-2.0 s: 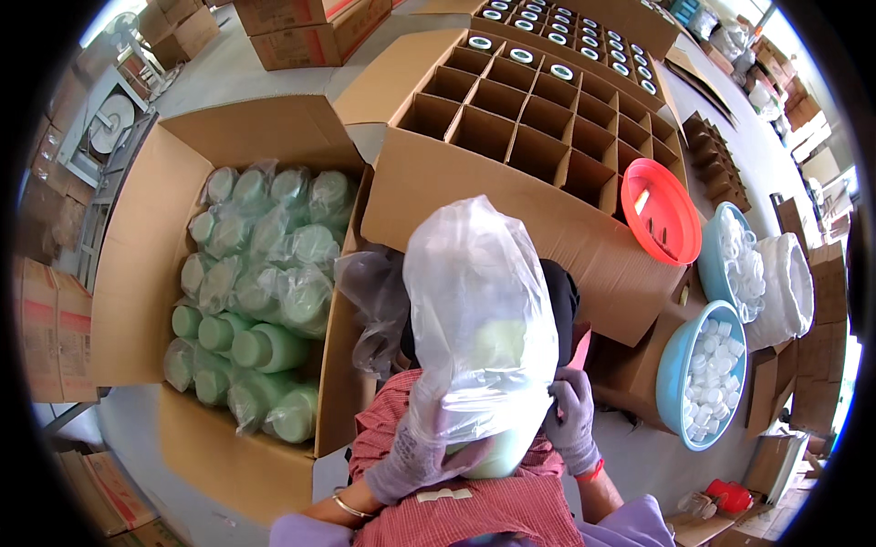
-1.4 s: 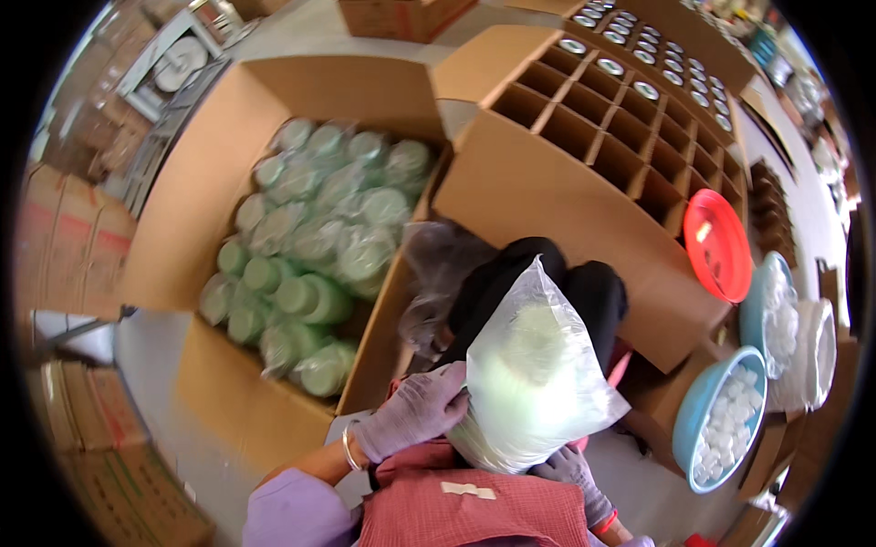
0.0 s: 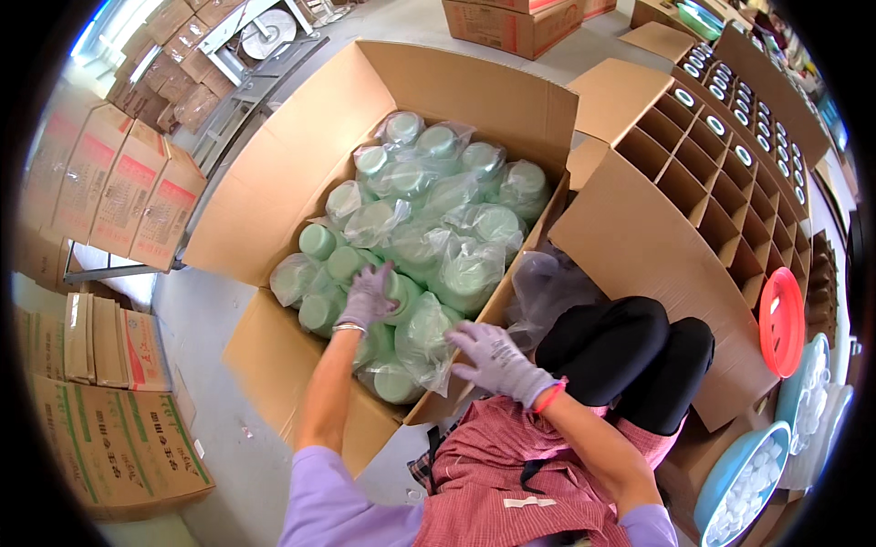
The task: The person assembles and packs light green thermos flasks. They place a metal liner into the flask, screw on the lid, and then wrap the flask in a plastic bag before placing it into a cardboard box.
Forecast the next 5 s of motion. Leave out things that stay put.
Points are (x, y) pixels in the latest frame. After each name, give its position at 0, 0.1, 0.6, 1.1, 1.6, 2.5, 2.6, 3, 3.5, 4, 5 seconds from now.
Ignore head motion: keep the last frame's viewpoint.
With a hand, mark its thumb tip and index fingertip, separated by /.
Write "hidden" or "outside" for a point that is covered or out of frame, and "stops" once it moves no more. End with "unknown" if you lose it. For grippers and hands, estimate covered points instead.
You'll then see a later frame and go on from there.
green thermos flask body with handle: (400, 297) (400, 297) (381, 290) (364, 280) (429, 195) (678, 358) (684, 357) (692, 282) (648, 273) (653, 260) (663, 246)
green cup-shaped flask lid: (379, 290) (385, 255) (756, 261) (793, 329) stops
small knife with cream handle: (776, 305) (776, 305) (776, 305) (776, 305) (800, 285) (740, 355) (738, 363) (738, 372) (710, 365) (680, 390) (645, 393)
left hand: (393, 307)/(388, 262) (387, 273)/(373, 232) (386, 288)/(367, 282) (371, 275)/(354, 274) (330, 173)/(319, 134) (680, 426)/(745, 338) (689, 430)/(749, 336) (692, 371)/(756, 315) (655, 377)/(690, 352) (643, 355)/(688, 318) (632, 349)/(656, 331)
right hand: (453, 372)/(447, 335) (466, 348)/(468, 304) (736, 288)/(741, 288) (776, 295)/(781, 292) (788, 287)/(789, 285) (721, 376)/(728, 345) (722, 380)/(732, 337) (720, 389)/(734, 336) (695, 380)/(707, 354) (681, 403)/(670, 393) (648, 405)/(631, 422)

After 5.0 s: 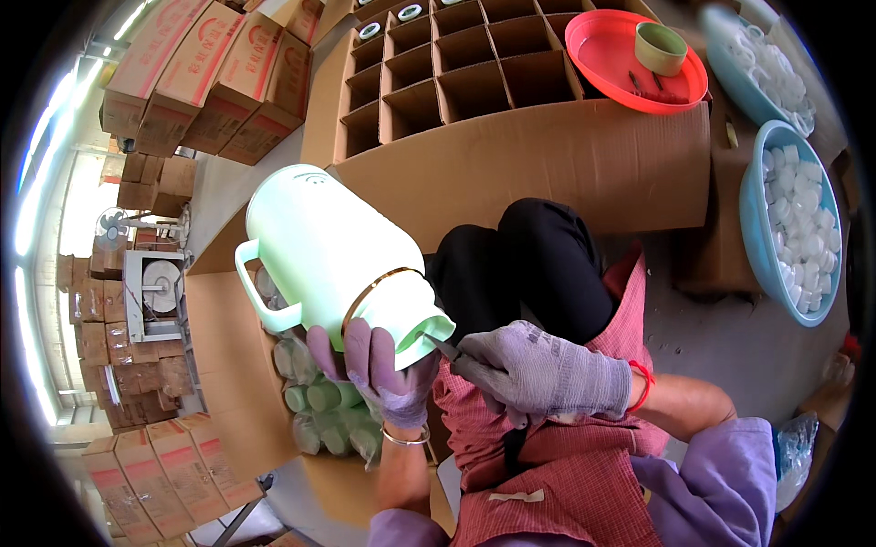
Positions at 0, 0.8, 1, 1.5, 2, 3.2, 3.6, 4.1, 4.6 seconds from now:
green thermos flask body with handle: (335, 253) (361, 250) (375, 248) (377, 247) (376, 251) (552, 357) stops
small knife with cream handle: (457, 356) (462, 414) (446, 406) (451, 400) hidden (617, 62) stops
green flask base cap with black center: hidden hidden hidden hidden hidden (498, 327) (445, 225) (471, 136) (507, 81)
left hand: (435, 319)/(375, 327) (450, 306)/(384, 322) (454, 311)/(382, 320) (457, 302)/(381, 304) (419, 300)/(335, 277) (386, 374)/(414, 338) (409, 270)/(444, 232) (490, 186)/(470, 136) (437, 122)/(423, 109)
right hand: (460, 369)/(476, 385) (433, 383)/(400, 418) (429, 366)/(415, 406) (418, 368)/(416, 392) (540, 204)/(550, 214) (573, 294)/(567, 269) (465, 293)/(423, 211) (484, 132)/(480, 108) (440, 11)/outside

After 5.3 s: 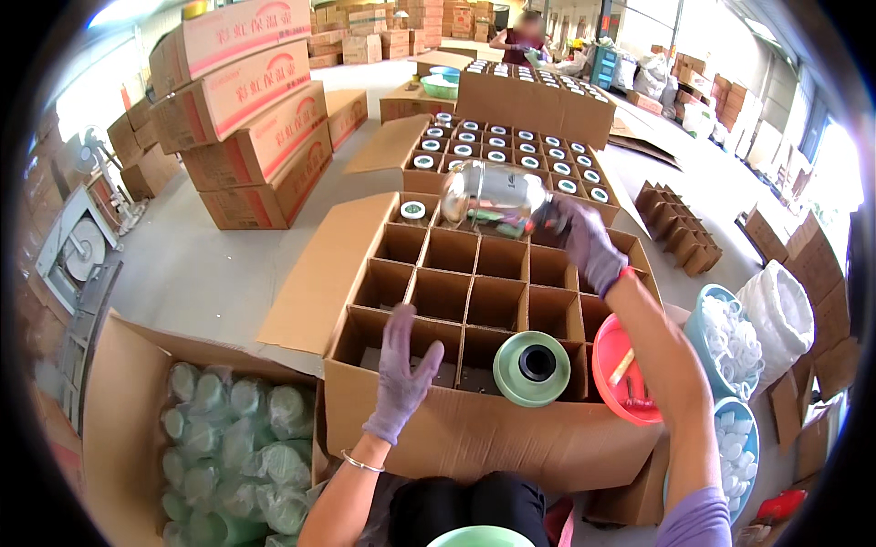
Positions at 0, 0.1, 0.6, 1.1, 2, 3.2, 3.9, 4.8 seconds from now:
green thermos flask body with handle: (479, 537) (479, 537) (479, 537) (479, 537) outside outside outside outside
green flask base cap with black center: (531, 368) (531, 368) (531, 368) (531, 368) (531, 368) (433, 455) outside outside
shiny silver flask liner: (493, 198) (466, 229) (441, 354) (428, 544) hidden outside hidden hidden
left hand: (441, 349)/(411, 310) (433, 332)/(372, 278) (425, 354)/(354, 288) (370, 520)/(376, 465) outside (438, 506)/(453, 458) outside outside
right hand: (558, 196)/(544, 199) (533, 240)/(514, 242) (518, 333)/(466, 320) outside/(529, 526) outside (463, 484)/(471, 438) outside outside

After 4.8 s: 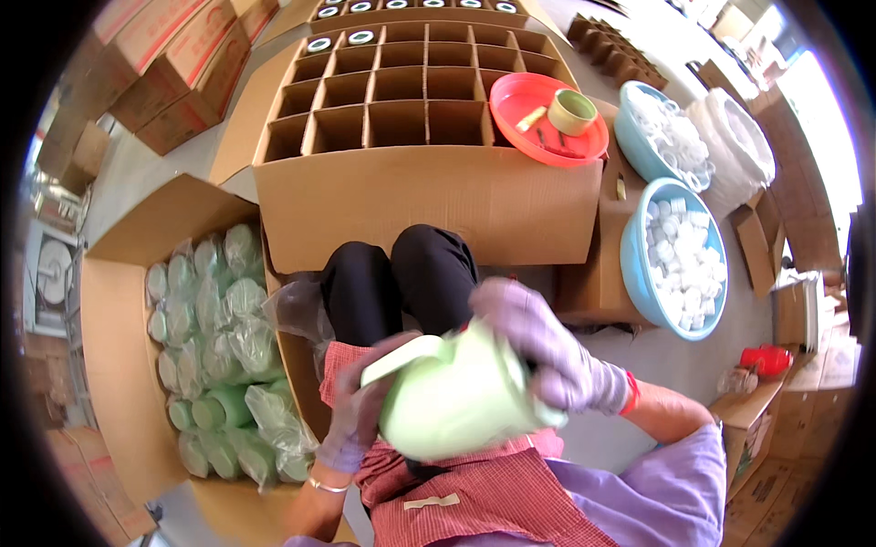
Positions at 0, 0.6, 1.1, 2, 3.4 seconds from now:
green thermos flask body with handle: (458, 397) (447, 329) (439, 277) (340, 318) (432, 386)
green flask base cap with black center: (517, 366) (519, 288) (532, 259) (374, 284) (443, 336)
red-handled tool: (563, 150) (563, 150) (563, 150) (518, 144) (533, 131)
left hand: (402, 360)/(420, 345) (379, 306)/(386, 292) (406, 311)/(401, 290) (286, 299)/(292, 296) (375, 403)/(381, 357)
right hand: (537, 385)/(486, 321) (520, 259)/(485, 218) (511, 219)/(474, 198) (518, 158)/(501, 152) (547, 143)/(556, 135)

